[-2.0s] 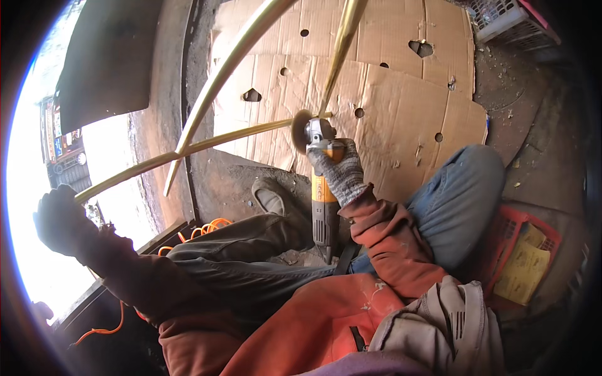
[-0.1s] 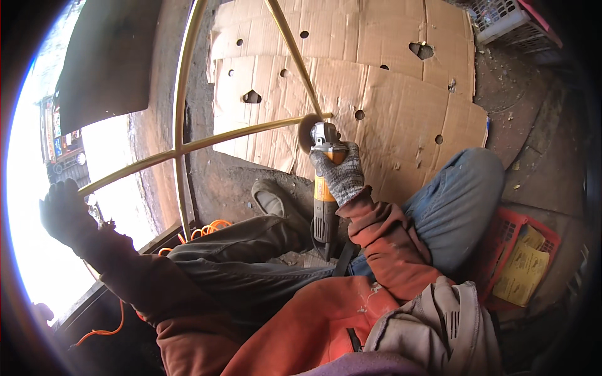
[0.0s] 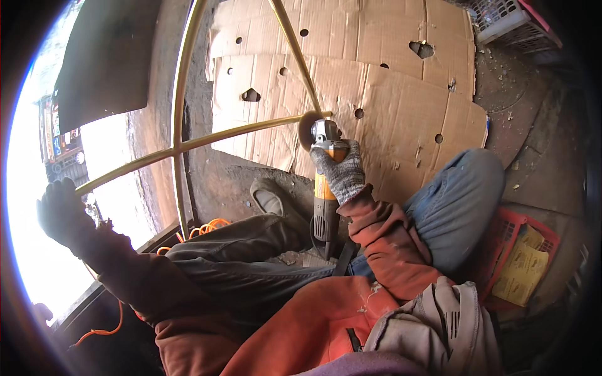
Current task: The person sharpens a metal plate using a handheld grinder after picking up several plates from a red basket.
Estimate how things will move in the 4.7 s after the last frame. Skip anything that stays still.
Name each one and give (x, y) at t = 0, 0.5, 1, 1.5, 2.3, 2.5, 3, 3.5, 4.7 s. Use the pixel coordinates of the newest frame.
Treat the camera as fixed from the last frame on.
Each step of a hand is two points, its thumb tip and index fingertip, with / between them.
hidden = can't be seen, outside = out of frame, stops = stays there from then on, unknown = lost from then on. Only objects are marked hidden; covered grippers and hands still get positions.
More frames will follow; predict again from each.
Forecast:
gold metal tube frame: (221, 136) (221, 136) (223, 132) (217, 121) (199, 155) (178, 179) (190, 130) (209, 121) (186, 142)
yellow angle grinder: (325, 186) (328, 184) (328, 184) (322, 176) (352, 177) (378, 166) (449, 167) (477, 189) (419, 149)
worn ragged sanding disc: (308, 131) (307, 129) (308, 128) (305, 119) (334, 102) (354, 86) (441, 84) (519, 98) (417, 64)
left hand: (69, 197)/(63, 188) (62, 201)/(61, 195) (61, 196)/(59, 188) (60, 172)/(59, 169) (43, 213)/(61, 225) (41, 206)/(62, 206) (46, 150)/(46, 148) (54, 155)/(57, 162) (41, 171)/(56, 188)
right hand: (313, 151)/(331, 145) (314, 149)/(334, 142) (316, 145)/(334, 140) (306, 140)/(324, 132) (344, 159)/(365, 118) (349, 160)/(404, 110) (455, 145)/(476, 112) (537, 167)/(490, 126) (402, 122)/(457, 93)

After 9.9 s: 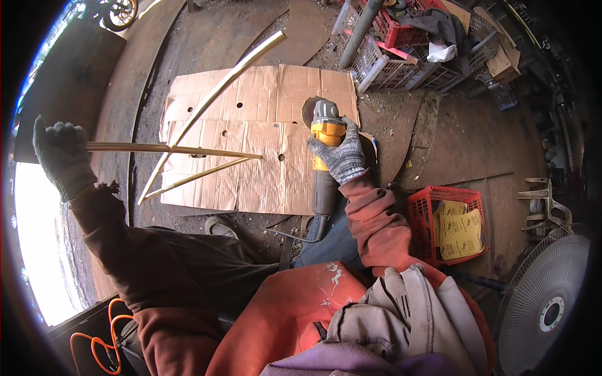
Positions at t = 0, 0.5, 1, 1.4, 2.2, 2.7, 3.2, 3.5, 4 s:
gold metal tube frame: (182, 149) (183, 150) (181, 152) (186, 149) (189, 118) (182, 88) (194, 99) (195, 112) (215, 148)
yellow angle grinder: (325, 161) (325, 160) (331, 166) (340, 172) (366, 177) (391, 181) (381, 178) (387, 180) (381, 180)
worn ragged sanding disc: (312, 111) (313, 111) (324, 111) (330, 117) (375, 120) (400, 131) (388, 127) (395, 127) (385, 123)
grinder lock nut: hidden hidden hidden hidden (374, 119) (399, 129) (387, 125) (394, 125) (384, 121)
left hand: (44, 118)/(52, 141) (45, 120)/(54, 143) (46, 123)/(52, 139) (56, 121)/(61, 116) (159, 88)/(168, 100) (114, 99)/(126, 98) (117, 95)/(137, 101) (147, 113)/(159, 113) (188, 148)/(198, 143)
right hand: (310, 144)/(337, 121) (310, 144)/(338, 121) (317, 159)/(353, 128) (317, 186)/(363, 143) (390, 151)/(365, 148) (422, 156)/(393, 151) (415, 153)/(383, 151) (419, 153)/(379, 144) (410, 150)/(374, 148)

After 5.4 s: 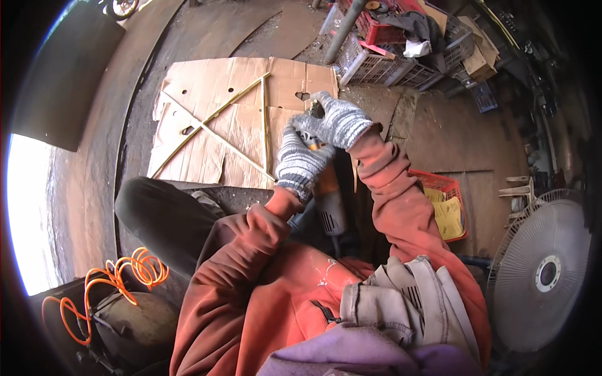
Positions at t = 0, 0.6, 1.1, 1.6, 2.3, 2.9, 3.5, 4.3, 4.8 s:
yellow angle grinder: (325, 179) (330, 167) (329, 165) (337, 168) (328, 177) stops
worn ragged sanding disc: (315, 111) hidden hidden hidden (332, 123) stops
left hand: (333, 143)/(304, 125) (347, 147)/(322, 130) (345, 148)/(319, 129) (349, 150)/(327, 128) (339, 151)/(316, 128) (342, 150)/(319, 129) stops
right hand: (302, 122)/(321, 101) (325, 133)/(328, 108) (321, 125)/(327, 109) (331, 104)/(337, 116) (332, 124)/(337, 103) (339, 128)/(336, 115) (343, 132)/(338, 113) (338, 135)/(338, 115) (353, 125)/(341, 112)

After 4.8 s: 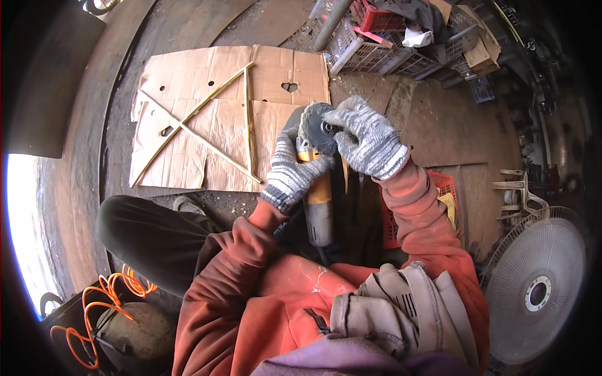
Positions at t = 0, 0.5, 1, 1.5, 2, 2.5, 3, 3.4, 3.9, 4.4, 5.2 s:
yellow angle grinder: (317, 188) (316, 188) (312, 190) (313, 190) (317, 194) (318, 195) (320, 194) (322, 191) (335, 205) (319, 198) (298, 190)
worn ragged sanding disc: (320, 128) (317, 128) (302, 129) (303, 132) (320, 133) (323, 132) (323, 135) (333, 124) (350, 132) (358, 171) (362, 202)
left hand: (328, 157)/(308, 133) (329, 157)/(309, 134) (317, 146)/(297, 120) (318, 149)/(301, 119) (340, 164)/(318, 118) (336, 157)/(318, 119) (331, 158)/(316, 116) (334, 139)/(329, 116) (330, 142)/(332, 118) (293, 135)/(295, 113) (301, 146)/(291, 115)
right hand: (344, 132)/(330, 117) (324, 137)/(324, 117) (347, 112)/(340, 112) (316, 127)/(319, 122) (322, 121)/(320, 122) (331, 123)/(329, 125) (330, 136)/(336, 133) (342, 123)/(339, 123) (343, 143)/(346, 129) (319, 136)/(322, 127) (365, 205)/(365, 205)

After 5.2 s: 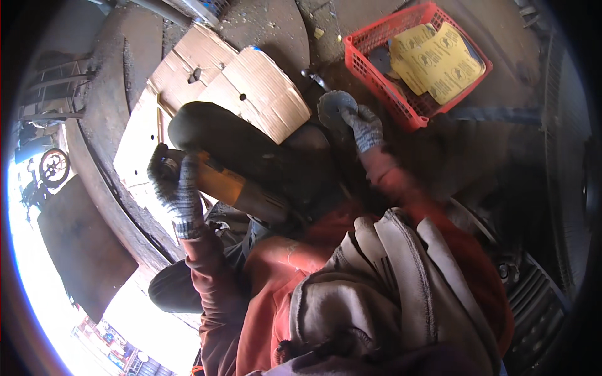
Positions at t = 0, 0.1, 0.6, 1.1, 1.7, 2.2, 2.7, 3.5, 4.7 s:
worn ragged sanding disc: (337, 109) (319, 106) (226, 145) (202, 144) (205, 133) (215, 145) (207, 147) (207, 142) (204, 141)
small dark backing disc: hidden hidden hidden hidden (244, 129) (256, 97) (396, 69) (339, 92) (339, 92)
left hand: (188, 160)/(162, 149) (192, 159)/(162, 147) (206, 151)/(179, 124) (198, 158)/(182, 146) (203, 147)/(187, 137) (200, 162)/(195, 153) (197, 166)/(190, 158) (194, 162)/(187, 150) (193, 158)/(183, 144)
right hand: (341, 110)/(344, 108) (332, 110)/(334, 106) (244, 142)/(237, 138) (213, 149)/(211, 136) (212, 114)/(208, 134) (256, 85)/(251, 85) (398, 61)/(403, 58) (340, 130)/(347, 121) (357, 129)/(354, 117)

